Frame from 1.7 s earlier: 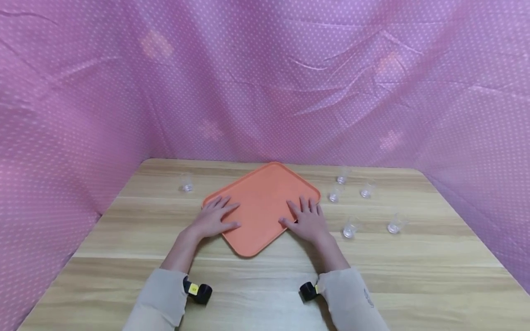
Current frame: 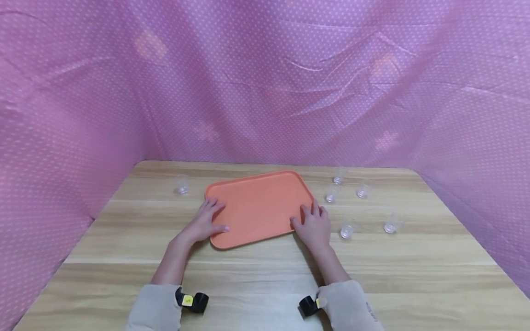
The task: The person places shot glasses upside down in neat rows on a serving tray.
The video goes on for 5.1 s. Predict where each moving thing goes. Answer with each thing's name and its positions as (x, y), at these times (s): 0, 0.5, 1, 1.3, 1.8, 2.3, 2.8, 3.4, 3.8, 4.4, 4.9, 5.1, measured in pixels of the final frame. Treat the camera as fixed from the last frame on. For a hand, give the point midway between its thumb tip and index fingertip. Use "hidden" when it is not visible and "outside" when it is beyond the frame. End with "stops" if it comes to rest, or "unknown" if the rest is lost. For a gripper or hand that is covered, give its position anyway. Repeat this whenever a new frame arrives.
left hand: (224, 216) (213, 204) (210, 206) (209, 203) (203, 200) (198, 199) (197, 198) (175, 190) (177, 186) (183, 186) stops
right hand: (294, 211) (300, 202) (297, 206) (296, 212) (307, 202) (302, 201) (298, 199) (297, 199) (297, 199) (300, 200) stops

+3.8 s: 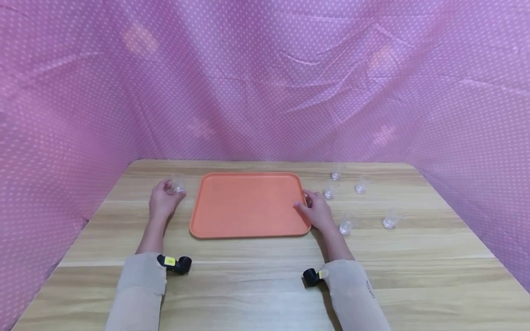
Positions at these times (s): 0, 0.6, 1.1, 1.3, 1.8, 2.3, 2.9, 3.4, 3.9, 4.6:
clear shot glass: (177, 185) (178, 184) (178, 185) (178, 185) (179, 185) (181, 185) (185, 180) (197, 178) (205, 177) (208, 173)
left hand: (173, 185) (179, 185) (178, 186) (177, 187) (176, 188) (181, 187) (186, 181) (194, 180) (199, 180) (200, 174)

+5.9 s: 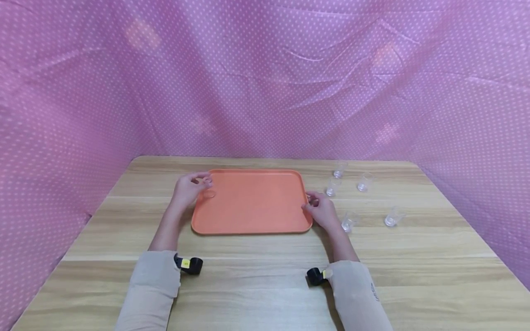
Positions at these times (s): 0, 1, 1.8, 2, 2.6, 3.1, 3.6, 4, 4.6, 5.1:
left hand: (207, 179) (206, 178) (198, 192) stops
right hand: (300, 199) (300, 199) (300, 199) (300, 199) (308, 183) (336, 191) (345, 216) (340, 223) (340, 227) (342, 223)

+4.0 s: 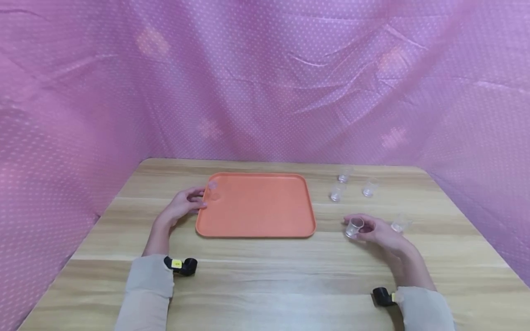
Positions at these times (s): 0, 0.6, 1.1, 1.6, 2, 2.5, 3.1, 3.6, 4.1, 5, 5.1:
clear shot glass: (354, 228) (354, 228) (352, 226) (340, 209) (322, 193) (302, 188) (280, 186) (262, 182) (246, 181) (239, 188) (238, 190)
right hand: (345, 228) (345, 232) (347, 227) (334, 211) (314, 195) (293, 192) (273, 188) (256, 184) (244, 185) (239, 179) (236, 179)

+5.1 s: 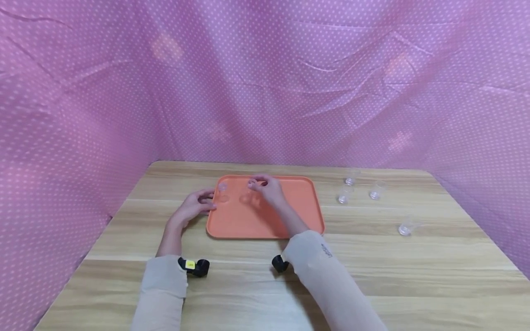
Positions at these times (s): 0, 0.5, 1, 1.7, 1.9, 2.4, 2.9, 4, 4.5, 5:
clear shot glass: (248, 191) (239, 192) stops
right hand: (246, 181) (234, 182) (231, 182) (228, 185) (228, 185) (237, 179) (272, 167) (342, 175) (346, 184) (341, 194)

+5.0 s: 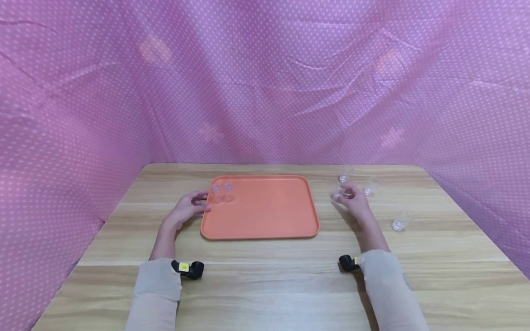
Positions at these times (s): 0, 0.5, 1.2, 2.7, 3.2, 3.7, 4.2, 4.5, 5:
clear shot glass: (337, 192) (338, 193) (337, 194) (295, 174) (276, 177) (260, 180) (250, 184) (249, 191) (246, 192)
right hand: (334, 191) (334, 196) (333, 196) (290, 180) (271, 182) (259, 184) (251, 187) (250, 185) (242, 181)

